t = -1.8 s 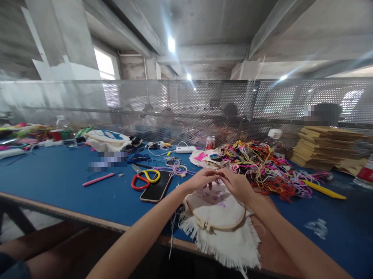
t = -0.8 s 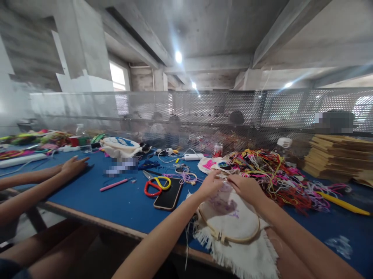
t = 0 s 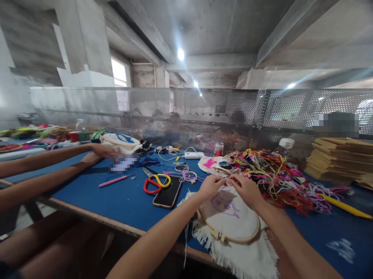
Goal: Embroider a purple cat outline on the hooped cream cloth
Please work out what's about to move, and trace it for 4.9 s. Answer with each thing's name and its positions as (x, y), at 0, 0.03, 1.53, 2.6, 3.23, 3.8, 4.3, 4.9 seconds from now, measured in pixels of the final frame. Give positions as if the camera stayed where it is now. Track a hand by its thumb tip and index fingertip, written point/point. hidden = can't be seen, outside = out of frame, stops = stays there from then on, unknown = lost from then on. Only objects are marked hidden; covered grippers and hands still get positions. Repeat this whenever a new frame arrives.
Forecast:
thin pale embroidery thread: (227, 181) (227, 181) (226, 177) (213, 177) (214, 196) (213, 183) (222, 161) (227, 155)
left hand: (226, 179)/(226, 187) (224, 178)/(224, 186) (216, 173)/(215, 178) (207, 171)/(208, 169) (212, 167)/(213, 171) (217, 167)/(220, 175) (194, 152)/(199, 154) (199, 133)/(208, 138)
right hand: (231, 180)/(229, 181) (231, 180)/(229, 181) (239, 177)/(238, 178) unknown

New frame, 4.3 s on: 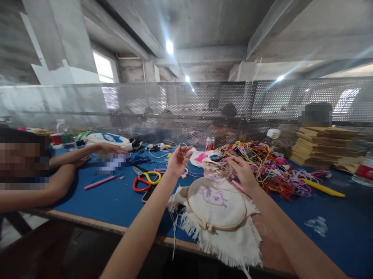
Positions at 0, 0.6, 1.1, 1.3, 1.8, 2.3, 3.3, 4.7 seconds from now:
thin pale embroidery thread: (209, 155) (212, 148) (209, 166) (209, 167) (214, 174) (214, 165) (214, 172) (215, 171)
left hand: (181, 148)/(186, 149) (184, 128)/(193, 133) (195, 132)/(203, 140) (191, 145)/(202, 154) (218, 176)/(214, 174) (203, 168)/(205, 169) (205, 177)/(208, 180) (211, 178)/(206, 181)
right hand: (226, 160)/(225, 163) (227, 158)/(227, 162) (217, 172)/(217, 177) (215, 173)/(216, 179) (217, 178)/(210, 177) (226, 165)/(225, 168) (218, 168)/(219, 173) (222, 167)/(222, 172)

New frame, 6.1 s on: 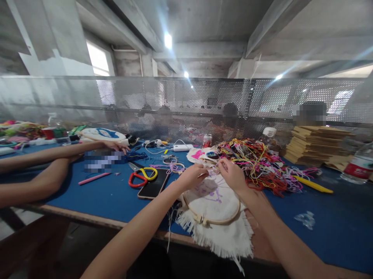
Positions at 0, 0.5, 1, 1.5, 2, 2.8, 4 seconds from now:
black smartphone with rose-gold rim: (153, 184) (153, 184) (153, 184) (153, 184) (153, 184) (153, 184) (150, 194)
left hand: (207, 175)/(208, 176) (205, 165)/(206, 167) (202, 170)/(201, 174) (209, 172)/(211, 173) (202, 166)/(202, 170) (203, 169)/(204, 171) unknown
right hand: (220, 164)/(218, 166) (213, 178)/(212, 180) (212, 171)/(214, 175) (222, 162)/(221, 165) (212, 177)/(215, 182) (214, 169)/(216, 173) (149, 187)/(154, 184)

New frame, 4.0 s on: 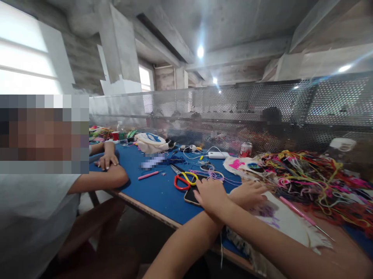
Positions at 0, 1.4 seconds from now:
right hand: (197, 190)/(200, 187) (184, 197)/(198, 179)

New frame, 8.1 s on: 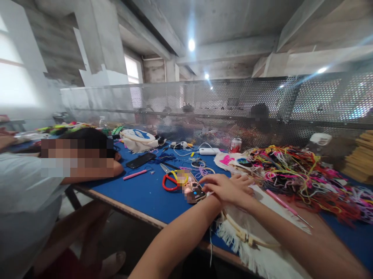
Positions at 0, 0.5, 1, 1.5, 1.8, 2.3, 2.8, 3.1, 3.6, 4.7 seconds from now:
thin pale embroidery thread: hidden hidden hidden hidden (250, 177) (259, 176) (254, 176) (248, 181) (264, 181) (254, 178)
left hand: (246, 187)/(249, 190) (251, 194)/(250, 194) (251, 192)/(251, 193) (248, 181)/(249, 175) (247, 179)/(245, 180) (252, 178)/(257, 174) (248, 173)/(249, 169) (244, 171)/(242, 169) (256, 185)/(256, 183) (246, 181)/(247, 184)
right hand: (202, 183)/(200, 184) (180, 191)/(189, 174) (180, 191)/(188, 174) (243, 181)/(238, 181) (254, 179)/(258, 165) (258, 179)/(254, 182) (257, 183)/(258, 193) (252, 190)/(253, 197) (275, 167)/(272, 178) (265, 179)/(260, 186)

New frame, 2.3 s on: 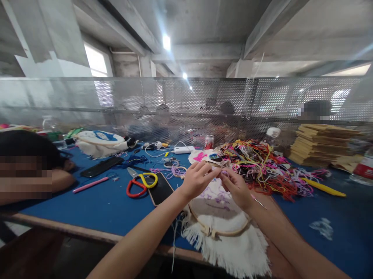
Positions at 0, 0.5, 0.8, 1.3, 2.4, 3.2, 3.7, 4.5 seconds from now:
thin pale embroidery thread: (221, 172) (217, 172) (213, 178) (226, 176) (219, 174) (224, 175) (210, 175) (220, 176)
left hand: (215, 174)/(220, 170) (212, 170)/(214, 166) (210, 169)/(210, 166) (219, 181)/(220, 179) (212, 178)/(214, 181) (220, 182)/(221, 181) (207, 167)/(208, 166) (220, 183)/(221, 181)
right hand: (220, 174)/(218, 178) (219, 179)/(221, 188) (215, 186)/(218, 193) (234, 161)/(233, 172) (226, 174)/(224, 181) (226, 171)/(225, 178) (212, 186)/(214, 194) (223, 174)/(221, 181)

